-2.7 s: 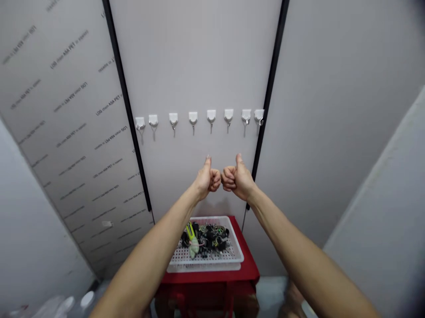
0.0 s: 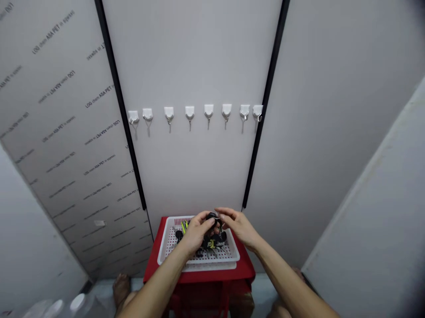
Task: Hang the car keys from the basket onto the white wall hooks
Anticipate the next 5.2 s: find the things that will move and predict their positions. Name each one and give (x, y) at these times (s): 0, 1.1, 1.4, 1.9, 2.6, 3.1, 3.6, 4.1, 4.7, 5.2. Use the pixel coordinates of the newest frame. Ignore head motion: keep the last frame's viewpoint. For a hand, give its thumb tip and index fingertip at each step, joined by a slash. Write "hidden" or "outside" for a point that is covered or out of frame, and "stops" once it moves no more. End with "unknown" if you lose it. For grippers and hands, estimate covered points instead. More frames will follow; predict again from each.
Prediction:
key with black oval fob: (212, 220) (254, 130) (254, 138) stops
key bunch with brass charm: hidden hidden hidden hidden hidden (207, 225) (216, 195) (244, 130) (240, 144) (242, 146)
left hand: (217, 219)/(217, 217) (249, 139)/(251, 132) (243, 156)/(242, 149) (200, 228)/(204, 225) (195, 229)/(198, 227) (196, 228)/(198, 221) (222, 195)/(224, 190) (245, 133)/(244, 129) (235, 155)/(233, 149) (198, 232)/(201, 227)
right hand: (220, 215)/(215, 212) (265, 118)/(263, 117) (264, 125)/(260, 122) (220, 230)/(214, 229) (210, 232)/(210, 232) (212, 212)/(211, 216) (221, 175)/(222, 177) (253, 112)/(254, 112) (248, 129)/(246, 123) (210, 239)/(205, 238)

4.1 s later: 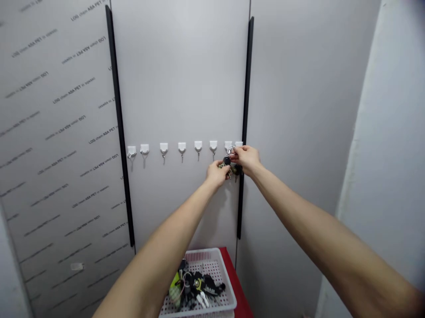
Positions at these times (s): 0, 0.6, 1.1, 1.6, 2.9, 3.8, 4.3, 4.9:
key bunch with brass charm: (227, 165) (227, 174) (231, 175) stops
key bunch with neon yellow tag: (178, 287) (178, 287) (178, 287) (178, 287) (214, 183) (213, 177) stops
left hand: (229, 166)/(228, 163) (222, 186)/(220, 180) (189, 272)/(193, 265) (187, 273)/(189, 278) (209, 187)/(212, 176) (195, 207)/(196, 196) (179, 274)/(183, 263) (176, 277)/(180, 266)
right hand: (234, 150)/(234, 150) (232, 162)/(230, 157) (201, 280)/(197, 278) (198, 271)/(195, 272) (212, 161)/(211, 165) (218, 165)/(217, 161) (201, 269)/(195, 262) (196, 286)/(194, 283)

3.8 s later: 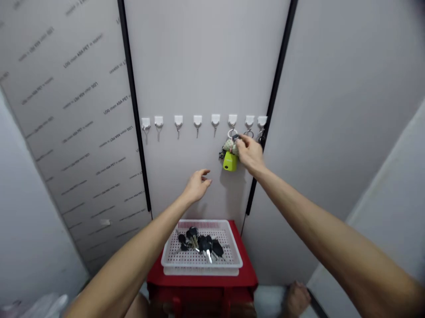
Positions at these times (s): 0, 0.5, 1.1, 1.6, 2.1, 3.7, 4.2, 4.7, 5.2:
black-headed keys on small ring: hidden hidden hidden hidden (200, 229) hidden (215, 141) stops
keys with silver clip: (193, 236) hidden hidden hidden hidden hidden hidden hidden (199, 219)
left hand: (209, 181)/(211, 172) (191, 237)/(195, 229) (189, 240)/(192, 232) (202, 235)/(204, 229) (196, 224)/(196, 224) (201, 241)/(202, 234) (195, 232)/(195, 227) (195, 227)/(193, 222) (200, 219)/(203, 215)
right hand: (238, 140)/(236, 137) (212, 235)/(207, 230) (207, 248)/(205, 245) (205, 233)/(202, 233) (207, 223)/(205, 227) (210, 254)/(210, 252) (207, 244)/(203, 241) (200, 245)/(197, 244) (205, 211)/(202, 210)

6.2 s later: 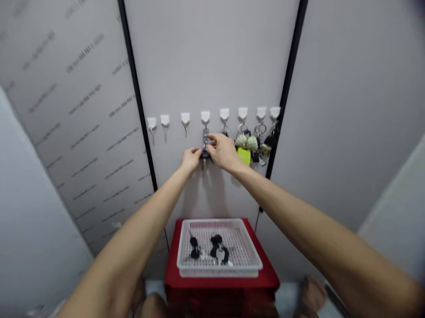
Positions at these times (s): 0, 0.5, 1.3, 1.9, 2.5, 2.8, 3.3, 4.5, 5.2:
small round-headed black keys: (216, 240) (216, 240) (212, 241) (190, 160) (184, 135) (186, 138) stops
pair of black keys on ring: (195, 247) (195, 247) (195, 247) (195, 247) (195, 247) (195, 247) (195, 250) (163, 135) (168, 144)
right hand: (210, 148)/(206, 140) (224, 248)/(223, 249) (214, 238)/(212, 241) (196, 155)/(193, 154) (190, 131)/(185, 128) (198, 174)/(193, 170) (199, 248)/(198, 250) (163, 122)/(162, 123) (177, 150)/(173, 148)

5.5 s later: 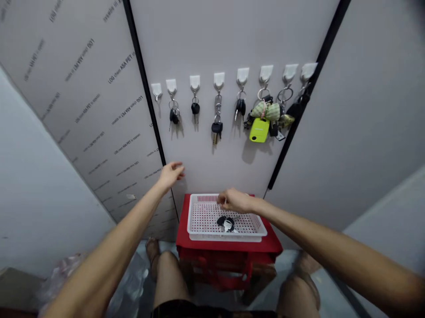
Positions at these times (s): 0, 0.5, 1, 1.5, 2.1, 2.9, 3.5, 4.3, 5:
pair of black keys on ring: (174, 116) (174, 116) (174, 116) (174, 116) (174, 116) (174, 116) (174, 116) (165, 104) (160, 82)
black and silver keys: (226, 223) (224, 222) (184, 170) (143, 89) (152, 105) (153, 99) stops
left hand: (184, 168)/(184, 165) (212, 217)/(215, 211) (196, 174)/(196, 169) (156, 101)/(155, 105) (162, 110)/(159, 119) (194, 99)/(152, 53) (163, 114)/(152, 100) (159, 106)/(160, 107) (154, 83)/(152, 89)
right hand: (222, 204)/(216, 204) (227, 218)/(225, 222) (193, 165)/(192, 172) (158, 97)/(154, 93) (174, 125)/(170, 127) (230, 91)/(258, 24) (213, 116)/(208, 111) (198, 94)/(196, 92) (198, 100)/(193, 99)

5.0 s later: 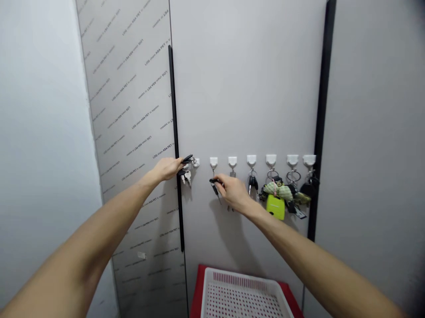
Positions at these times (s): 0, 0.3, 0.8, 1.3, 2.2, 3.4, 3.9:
keys with silver clip: (232, 176) (232, 176) (232, 176) (232, 176) (232, 176) (232, 176) (237, 195)
small round-headed black keys: (214, 185) (214, 236) hidden hidden hidden hidden hidden
pair of black keys on ring: (188, 160) (188, 159) (187, 162) (176, 155) (175, 156) (235, 297) hidden
left hand: (185, 166)/(182, 166) (186, 165)/(182, 170) (186, 168)/(181, 173) (176, 161)/(177, 168) (178, 162)/(178, 172) (229, 303)/(233, 309) (238, 204)/(228, 193)
right hand: (216, 183)/(212, 180) (222, 233)/(216, 234) (202, 206)/(198, 201) (192, 178)/(192, 167) (187, 180)/(181, 169) (264, 226)/(255, 225) (253, 186)/(253, 181)

